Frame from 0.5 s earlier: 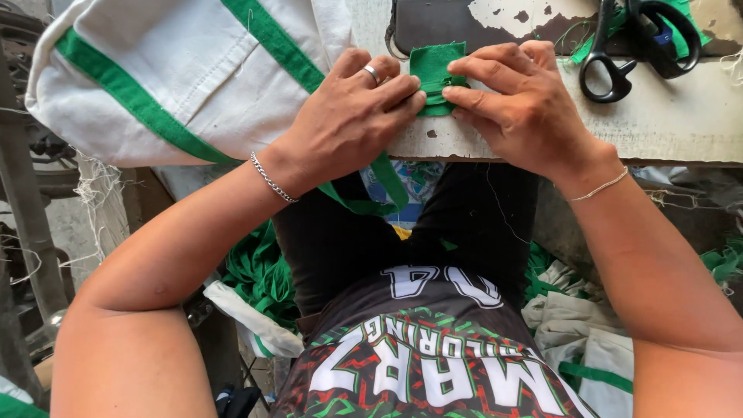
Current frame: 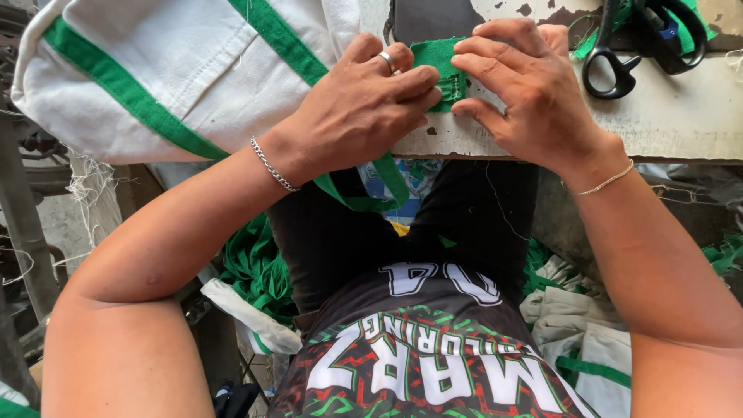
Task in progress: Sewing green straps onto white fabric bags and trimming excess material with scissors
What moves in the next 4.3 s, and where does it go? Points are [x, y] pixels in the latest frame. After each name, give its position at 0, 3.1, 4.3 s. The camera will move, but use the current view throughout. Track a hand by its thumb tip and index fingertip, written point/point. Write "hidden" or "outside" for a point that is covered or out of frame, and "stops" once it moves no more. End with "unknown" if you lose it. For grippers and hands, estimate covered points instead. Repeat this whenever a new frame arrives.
white fabric bag with green straps: [186, 70] [195, 131] [195, 94]
small green fabric piece: [439, 72] [444, 100] [449, 93]
left hand: [432, 97]/[420, 95] [413, 128]/[424, 103] [432, 83]/[420, 94]
right hand: [446, 101]/[454, 61] [470, 87]/[437, 78] [449, 85]/[472, 108]

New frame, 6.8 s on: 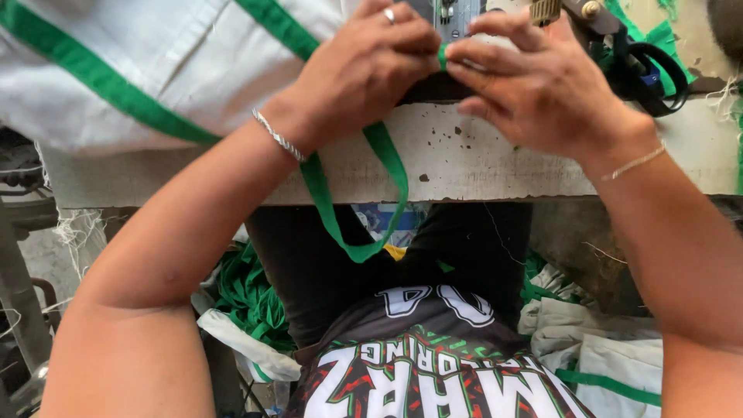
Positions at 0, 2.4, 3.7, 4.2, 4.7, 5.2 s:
white fabric bag with green straps: [157, 64] hidden outside [143, 5] [164, 8] [110, 174]
large black-handled scissors: [627, 52] [627, 52] [627, 52] [627, 52] [627, 52] [604, 41]
small green fabric piece: [442, 56] [448, 17] outside [460, 14] [451, 54] [372, 148]
right hand: [452, 111]/[449, 63] [479, 27]/[460, 16] unknown

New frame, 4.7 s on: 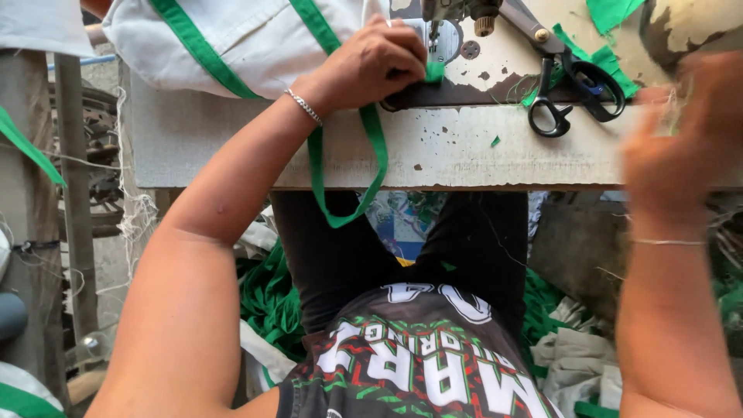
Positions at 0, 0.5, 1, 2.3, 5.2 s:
white fabric bag with green straps: [238, 41] [184, 150] [190, 150] [202, 148] [204, 122]
large black-handled scissors: [560, 64] [547, 64] [448, 225] [428, 184] hidden
small green fabric piece: [433, 73] [373, 139] [361, 136] [354, 137] [348, 183]
left hand: [421, 76]/[420, 80] [364, 155]/[359, 147] [357, 151]/[342, 152] [339, 141]/[336, 145] [343, 189]/[337, 192]

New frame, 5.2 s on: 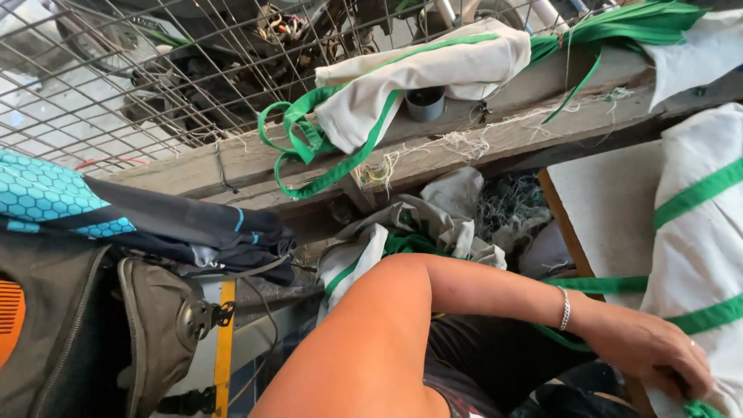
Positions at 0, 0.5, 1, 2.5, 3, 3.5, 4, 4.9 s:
white fabric bag with green straps: [702, 250] [709, 256] [725, 256] outside outside outside [739, 340] [712, 348]
small green fabric piece: [699, 410] hidden hidden outside outside outside [662, 413] [625, 399]
left hand: [683, 402]/[674, 394] outside/[688, 409] [672, 405]/[702, 417] outside/[709, 411] [717, 408]/[737, 413] [717, 379]/outside [644, 394]/[652, 397] [623, 383]/[635, 394]

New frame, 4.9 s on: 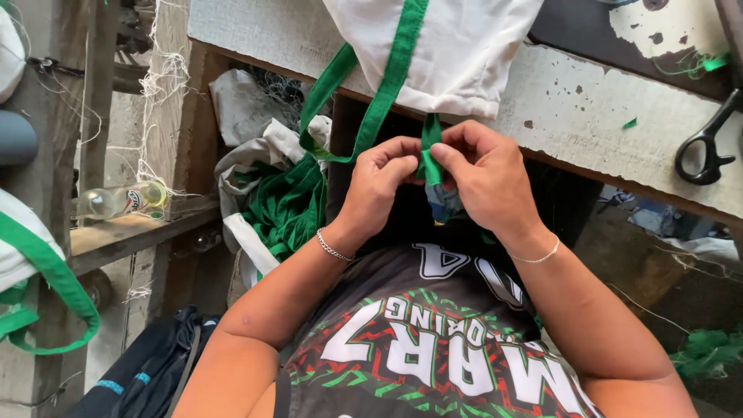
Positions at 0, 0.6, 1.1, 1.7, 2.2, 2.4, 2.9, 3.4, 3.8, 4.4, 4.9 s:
white fabric bag with green straps: [430, 49] [439, 62] [442, 66] [445, 76] [443, 73] [449, 35] outside outside outside outside outside
small green fabric piece: [431, 166] [446, 164] [452, 161] [459, 155] [479, 161] [513, 138] [556, 80] [557, 90] [532, 97] [495, 92] [489, 102]
left hand: [418, 156]/[433, 152] [429, 144]/[441, 154] [441, 160]/[440, 147] [449, 159]/[449, 157] [461, 161]/[475, 151] [495, 142]/[495, 127] [544, 82]/[531, 83] [555, 85]/[533, 88] [514, 91]/[512, 84] [484, 84]/[479, 92] [483, 93]/[482, 101]
right hand: [437, 147]/[432, 148] [461, 147]/[467, 144] [452, 165]/[458, 163] [465, 173]/[454, 167] [487, 163]/[492, 156] [521, 139]/[521, 137] [545, 88]/[561, 89] [536, 95]/[551, 80] [548, 84]/[547, 97] [529, 63]/[506, 73] [498, 91]/[498, 101]

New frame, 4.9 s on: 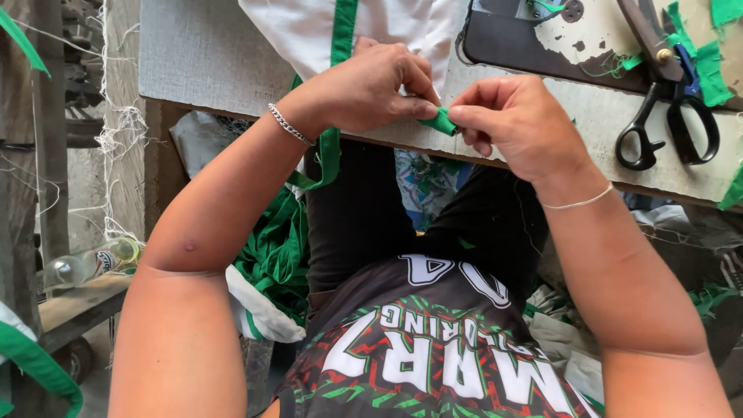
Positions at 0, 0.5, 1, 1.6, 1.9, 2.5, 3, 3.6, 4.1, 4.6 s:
white fabric bag with green straps: [354, 26] [347, 35] [348, 35] [345, 17] [342, 0] outside outside outside outside outside
large black-handled scissors: [665, 79] [665, 79] [665, 79] [665, 79] [665, 79] [667, 77] [670, 129] [521, 115] [589, 146] [723, 43]
small green fabric piece: [442, 122] [443, 124] [444, 124] [454, 109] [471, 97] [493, 70] [484, 53] [482, 52] [472, 65] [481, 77]
left hand: [435, 115]/[436, 121] [435, 110]/[436, 121] [443, 114]/[432, 122] [448, 107]/[449, 111] [467, 93]/[469, 95] [484, 79]/[488, 73] [472, 64]/[482, 52] [463, 61]/[478, 60] [469, 65]/[475, 59] [475, 81]/[483, 70]
right hand: [449, 112]/[450, 120] [461, 115]/[446, 127] [452, 120]/[452, 122] [462, 104]/[461, 109] [480, 86]/[477, 92] [644, 149]/[668, 117] [665, 188]/[688, 201] [490, 202]/[552, 162] [552, 209]/[608, 220] [659, 98]/[663, 83]

